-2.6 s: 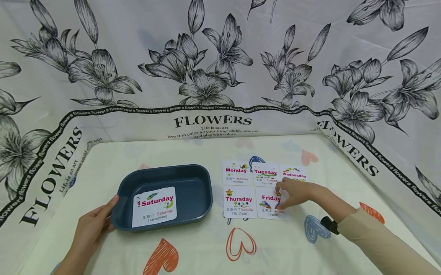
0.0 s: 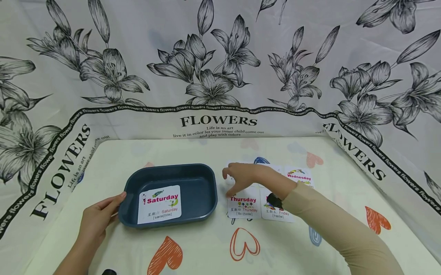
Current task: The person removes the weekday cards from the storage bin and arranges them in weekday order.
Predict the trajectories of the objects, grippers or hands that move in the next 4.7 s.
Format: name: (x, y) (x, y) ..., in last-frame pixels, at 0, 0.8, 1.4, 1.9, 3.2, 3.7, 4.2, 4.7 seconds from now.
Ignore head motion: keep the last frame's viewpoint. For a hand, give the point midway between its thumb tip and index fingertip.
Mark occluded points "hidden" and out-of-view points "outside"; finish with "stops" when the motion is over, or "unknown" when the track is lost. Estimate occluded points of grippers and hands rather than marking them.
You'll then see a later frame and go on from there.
right hand: (220, 189) (182, 191) (157, 197) (154, 198) (149, 207) (149, 207) (146, 207) (143, 207)

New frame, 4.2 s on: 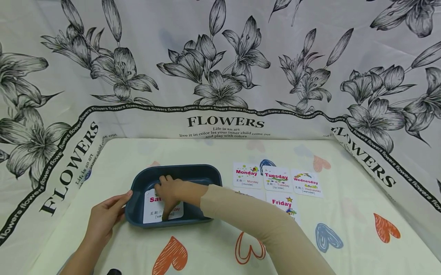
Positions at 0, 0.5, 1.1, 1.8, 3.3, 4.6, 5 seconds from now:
Saturday card: (164, 205) (164, 204) (164, 204) (163, 203) (164, 197) (216, 183) (238, 182)
right hand: (152, 207) (150, 207) (149, 206) (145, 206) (144, 199) (198, 184) (221, 183)

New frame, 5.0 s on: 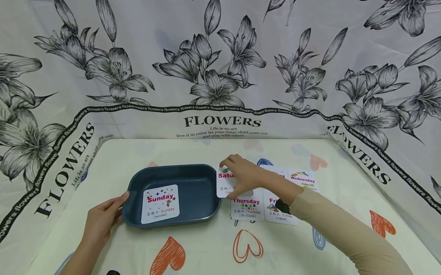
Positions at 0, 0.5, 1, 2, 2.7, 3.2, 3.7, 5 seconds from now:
Saturday card: (235, 181) (264, 188) (288, 193) (315, 210) stops
right hand: (218, 183) (248, 190) (271, 195) (297, 213) (299, 215) (299, 207) (293, 199) (250, 188)

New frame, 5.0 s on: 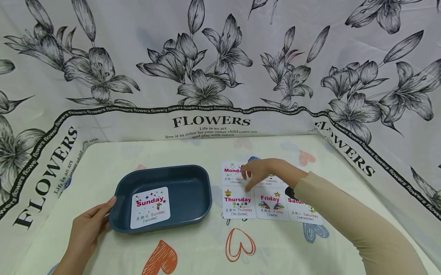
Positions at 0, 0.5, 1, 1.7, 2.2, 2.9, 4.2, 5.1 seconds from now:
Sunday card: (150, 208) (150, 208) (150, 208) (150, 208) (150, 208) (150, 208) (148, 208) (174, 195)
right hand: (241, 187) (227, 185) (204, 178) (161, 193) (138, 207) (138, 210) (134, 211) (162, 196)

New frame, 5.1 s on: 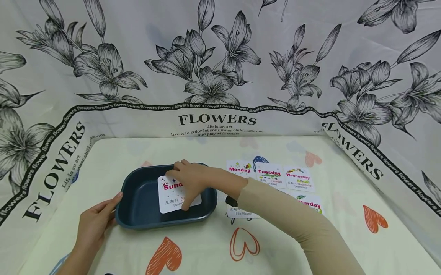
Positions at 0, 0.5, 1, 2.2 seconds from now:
Sunday card: (179, 192) (214, 192) (249, 199) (247, 239)
right hand: (167, 193) (204, 193) (237, 201) (237, 244)

